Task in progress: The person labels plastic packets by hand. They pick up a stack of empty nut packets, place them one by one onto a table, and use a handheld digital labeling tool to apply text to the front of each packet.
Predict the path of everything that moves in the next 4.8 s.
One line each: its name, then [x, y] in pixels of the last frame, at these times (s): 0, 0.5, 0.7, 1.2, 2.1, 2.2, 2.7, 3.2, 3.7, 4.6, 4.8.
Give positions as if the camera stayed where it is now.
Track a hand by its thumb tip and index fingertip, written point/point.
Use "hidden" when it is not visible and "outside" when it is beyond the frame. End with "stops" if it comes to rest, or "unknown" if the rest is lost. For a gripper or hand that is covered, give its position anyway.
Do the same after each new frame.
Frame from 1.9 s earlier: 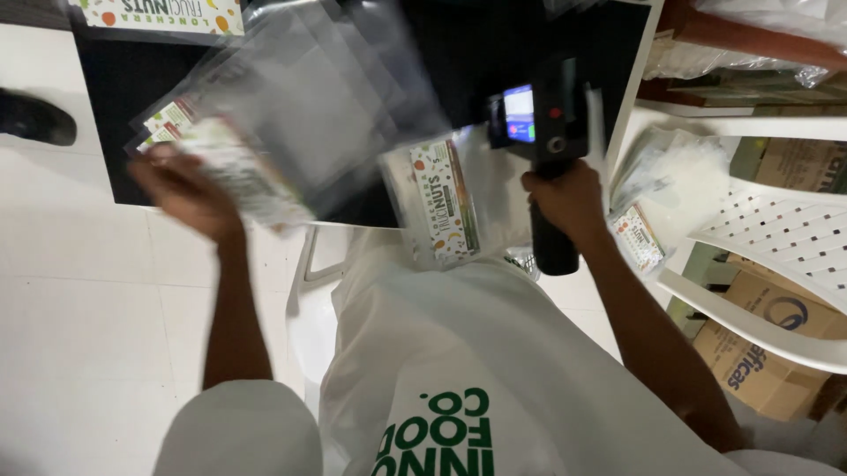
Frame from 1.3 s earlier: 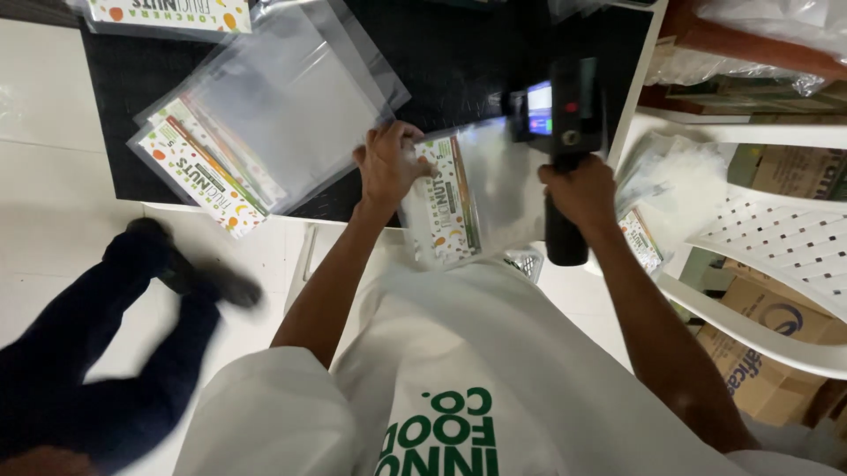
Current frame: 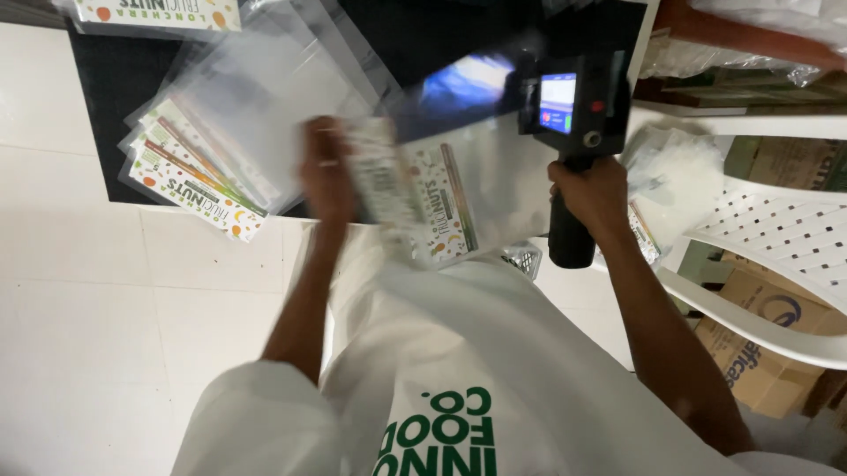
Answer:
black handheld label printer: [577, 138] [518, 144] [540, 135] [574, 134] [579, 134] [583, 137] [529, 145] [584, 135] [523, 144] [545, 145] [522, 147]
clear nut packet: [443, 139] [272, 113] [272, 113] [272, 113] hidden hidden hidden hidden hidden hidden hidden
clear nut packet: hidden [491, 185] [491, 185] [414, 111] [263, 118] [263, 118] hidden hidden hidden hidden hidden
clear nut packet: hidden hidden hidden hidden [496, 178] [454, 146] [267, 115] [267, 115] hidden hidden hidden
clear nut packet: hidden hidden hidden hidden hidden hidden [498, 181] [483, 152] [280, 109] hidden hidden
clear nut packet: hidden hidden hidden hidden hidden hidden hidden hidden [493, 184] [288, 110] [270, 111]
left hand: [322, 138]/[331, 131] [382, 143]/[330, 115] [438, 173]/[418, 136] [335, 117]/[323, 125] [401, 143]/[401, 137] [335, 136]/[342, 132] [391, 147]/[373, 118] [394, 120]/[390, 115] [251, 118]/[134, 101] [166, 117]/[136, 122] [305, 138]/[238, 102]
right hand: [552, 168]/[559, 184] [504, 173]/[519, 192] [529, 170]/[542, 180] [549, 168]/[557, 183] [555, 169]/[560, 184] [552, 169]/[559, 186] [510, 176]/[524, 193] [558, 170]/[563, 184] [508, 179]/[521, 188] [523, 179]/[533, 192] [510, 175]/[518, 191]

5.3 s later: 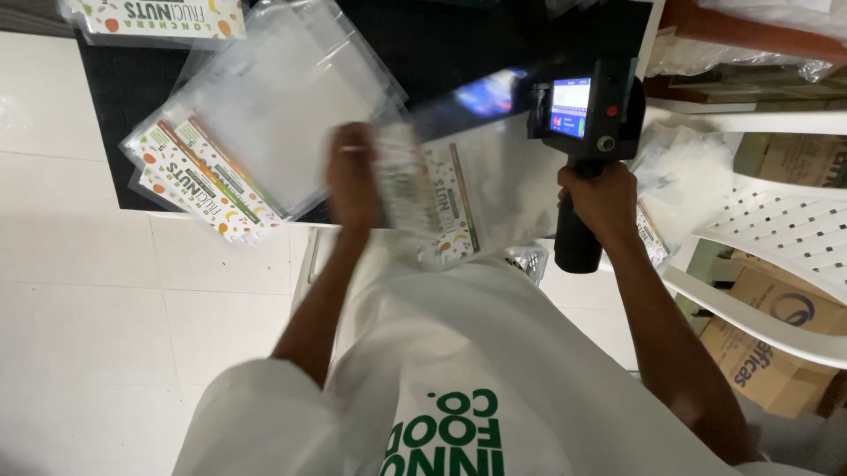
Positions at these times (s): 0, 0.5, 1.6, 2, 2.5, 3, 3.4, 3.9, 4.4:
black handheld label printer: [589, 143] [523, 150] [521, 149] [569, 134] [544, 148] [543, 141] [559, 146] [535, 145] [559, 148]
clear nut packet: [466, 152] [274, 124] hidden hidden hidden hidden hidden hidden hidden
clear nut packet: hidden hidden [494, 190] [495, 184] [311, 121] [262, 132] hidden hidden hidden
clear nut packet: hidden hidden hidden hidden [496, 188] [496, 188] [361, 122] [273, 128] hidden
clear nut packet: hidden hidden hidden hidden hidden hidden [495, 189] [495, 189] [334, 124]
left hand: [356, 143]/[360, 133] [354, 151]/[322, 120] [315, 162]/[275, 120] [425, 160]/[412, 137] [206, 138]/[194, 132] [432, 170]/[415, 140] [234, 149]/[254, 147] [430, 171]/[413, 138] [204, 134]/[188, 124]
right hand: [560, 174]/[566, 193] [510, 183]/[523, 198] [510, 179]/[522, 198] [552, 164]/[565, 180] [525, 179]/[536, 191] [532, 174]/[543, 187] [536, 177]/[546, 193] [526, 175]/[538, 190] [538, 181]/[547, 189]

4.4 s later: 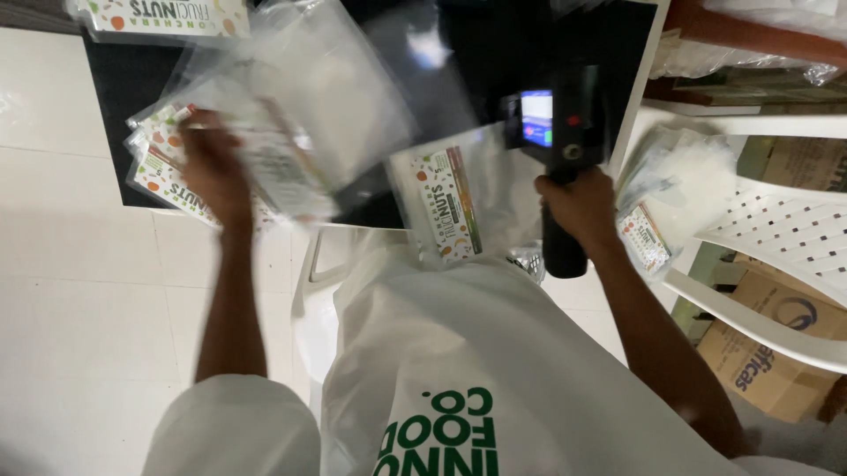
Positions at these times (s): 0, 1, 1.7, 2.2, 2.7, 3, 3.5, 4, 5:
black handheld label printer: [562, 148] [587, 140] [536, 145] [569, 146] [541, 142] [601, 138] [627, 142] [623, 140] [536, 108]
clear nut packet: [337, 122] [267, 120] hidden hidden hidden hidden hidden hidden hidden
clear nut packet: [498, 190] [471, 147] [280, 115] [280, 115] hidden hidden hidden hidden hidden
clear nut packet: hidden hidden [502, 189] [378, 125] [282, 117] [282, 117] [282, 117] [282, 117] hidden
clear nut packet: hidden hidden hidden [504, 189] [504, 189] [504, 189] [504, 189] [502, 190] [312, 125]
left hand: [207, 130]/[192, 120] [393, 136]/[381, 119] [445, 180]/[425, 139] [235, 128]/[243, 110] [450, 168]/[412, 113] [452, 186]/[434, 126] [475, 182]/[432, 138] [435, 163]/[423, 140] [253, 177]/[180, 209]
right hand: [541, 181]/[550, 189] [562, 170]/[565, 189] [528, 177]/[537, 191] [546, 179]/[556, 195] [529, 173]/[540, 188] [565, 171]/[573, 182] [584, 179]/[583, 170] [583, 178]/[583, 167] [519, 138]/[528, 157]

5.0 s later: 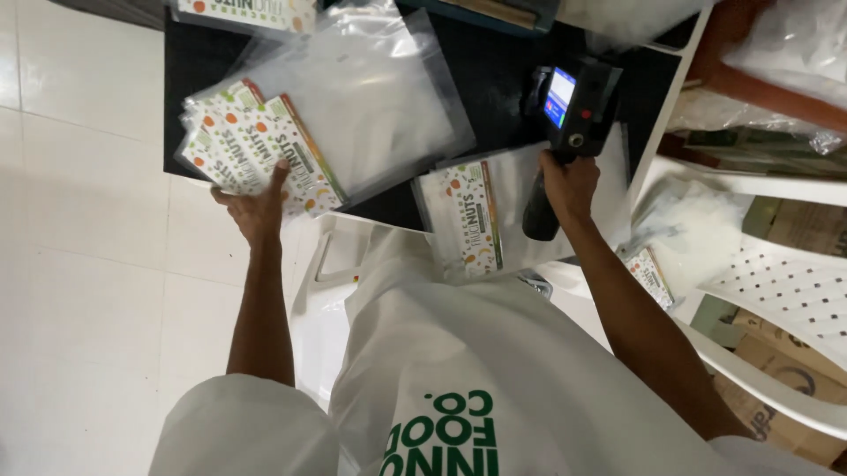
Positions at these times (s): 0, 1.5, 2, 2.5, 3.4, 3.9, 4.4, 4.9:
stack of clear nut packets: [318, 119] [361, 125] [347, 113] [348, 110] [655, 165] [758, 267] [691, 260] [689, 245]
stack of clear nut packets: [519, 212] [519, 212] [519, 212] [519, 212] [519, 212] [519, 212] [519, 212] [536, 203]
left hand: [290, 165]/[215, 186] [247, 184]/[188, 111] [189, 110]/[159, 82] [147, 113]/[93, 51] [607, 158]/[611, 122] [758, 258]/[745, 221] [663, 308]/[653, 292] [500, 199]/[487, 171]
right hand: [547, 158]/[554, 176] [417, 136]/[460, 100] [423, 132]/[435, 86] [439, 119]/[453, 66] [704, 258]/[726, 251] [715, 303]/[712, 294] [704, 298]/[721, 302] [559, 162]/[575, 136]

